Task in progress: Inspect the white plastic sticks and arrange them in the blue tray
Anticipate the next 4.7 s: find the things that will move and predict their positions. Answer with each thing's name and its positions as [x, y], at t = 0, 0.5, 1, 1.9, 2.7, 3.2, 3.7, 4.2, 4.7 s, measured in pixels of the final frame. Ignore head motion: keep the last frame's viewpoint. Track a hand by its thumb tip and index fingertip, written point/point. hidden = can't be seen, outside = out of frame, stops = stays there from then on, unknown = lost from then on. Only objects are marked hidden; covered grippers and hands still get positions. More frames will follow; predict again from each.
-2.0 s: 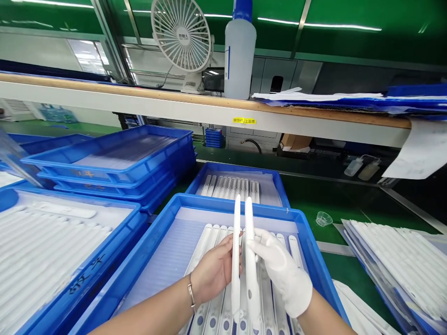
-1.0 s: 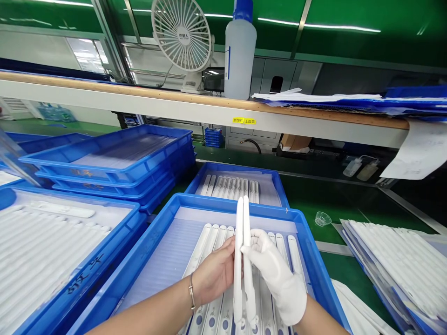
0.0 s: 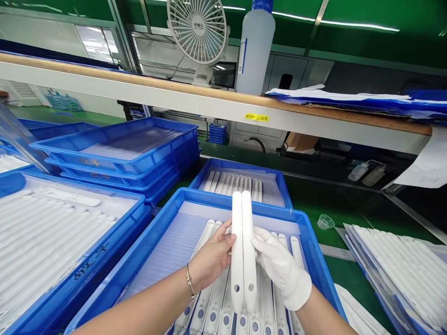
white plastic stick: [237, 251] [236, 247] [237, 258] [237, 267] [234, 259] [235, 262] [239, 262] [237, 268] [236, 265]
white plastic stick: [249, 251] [248, 247] [247, 257] [248, 267] [245, 258] [245, 258] [247, 261] [244, 267] [244, 265]
left hand: [237, 235]/[237, 219] [237, 234]/[236, 218] [238, 238]/[236, 223] [249, 259]/[248, 231] [238, 238]/[239, 220] [238, 240]/[242, 224] [239, 240]/[237, 220] [240, 239]/[237, 223] [240, 240]/[231, 220]
right hand: [253, 238]/[243, 226] [255, 238]/[246, 226] [243, 247]/[237, 230] [256, 234]/[245, 236] [241, 245]/[235, 232] [239, 250]/[235, 231] [244, 253]/[236, 231] [241, 250]/[229, 239] [236, 254]/[229, 236]

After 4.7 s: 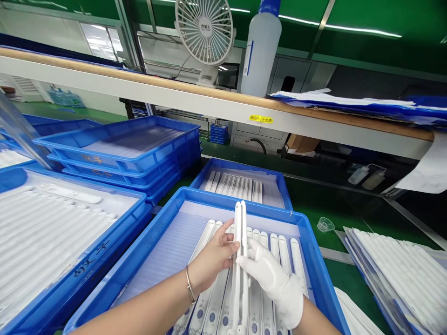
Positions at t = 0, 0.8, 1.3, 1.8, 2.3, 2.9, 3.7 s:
white plastic stick: [237, 265] [232, 258] [236, 255] [247, 267] [241, 262] [165, 266] [167, 254]
white plastic stick: [245, 265] [245, 258] [234, 274] [238, 287] [229, 282] [179, 262] [182, 262]
left hand: [242, 240]/[232, 221] [247, 250]/[248, 235] [249, 263]/[253, 251] [253, 290]/[258, 276] [252, 276]/[255, 264] [190, 241]/[191, 235] [187, 244]/[189, 231]
right hand: [237, 255]/[230, 236] [239, 255]/[235, 237] [290, 227]/[277, 217] [275, 232]/[279, 249] unknown

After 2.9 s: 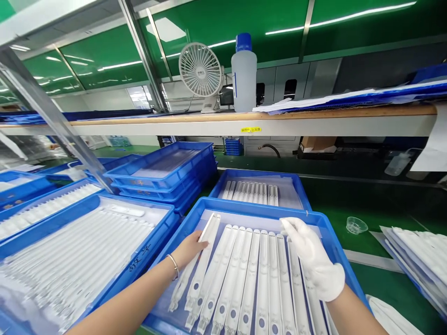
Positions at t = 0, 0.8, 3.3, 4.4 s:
white plastic stick: [191, 263] [190, 255] [182, 240] [174, 260]
white plastic stick: [203, 262] [206, 263] [207, 253] [195, 268]
white plastic stick: hidden hidden [263, 178] [260, 225]
left hand: [210, 243]/[210, 238] [208, 245]/[209, 235] [196, 261]/[204, 260] [181, 249]/[186, 249]
right hand: [291, 228]/[282, 221] [285, 229]/[279, 225] [263, 178]/[263, 189] [282, 228]/[277, 225]

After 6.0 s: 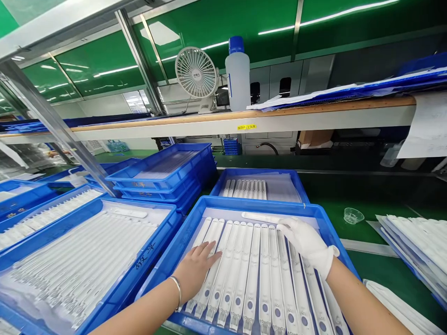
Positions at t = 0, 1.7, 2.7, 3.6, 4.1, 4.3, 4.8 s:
left hand: [193, 273]/[220, 253] [269, 291]/[291, 297] [328, 331]/[340, 313] [320, 328]/[337, 314] [309, 311]/[320, 283] [256, 246]/[262, 231] [205, 204]/[211, 201]
right hand: [280, 226]/[277, 227] [296, 213]/[292, 214] [303, 210]/[299, 212] [305, 210]/[303, 204] [298, 222]/[297, 220] [299, 234]/[299, 231] [285, 238]/[287, 232]

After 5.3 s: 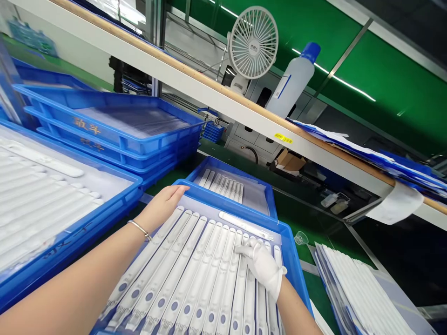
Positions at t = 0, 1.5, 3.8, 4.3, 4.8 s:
white plastic stick: hidden hidden hidden [242, 177] [156, 234]
left hand: [185, 187]/[190, 189] [184, 189]/[189, 194] [164, 207]/[171, 207] [151, 199]/[160, 199] [163, 225]/[163, 231]
right hand: [247, 259]/[237, 252] [213, 252]/[202, 252] unknown

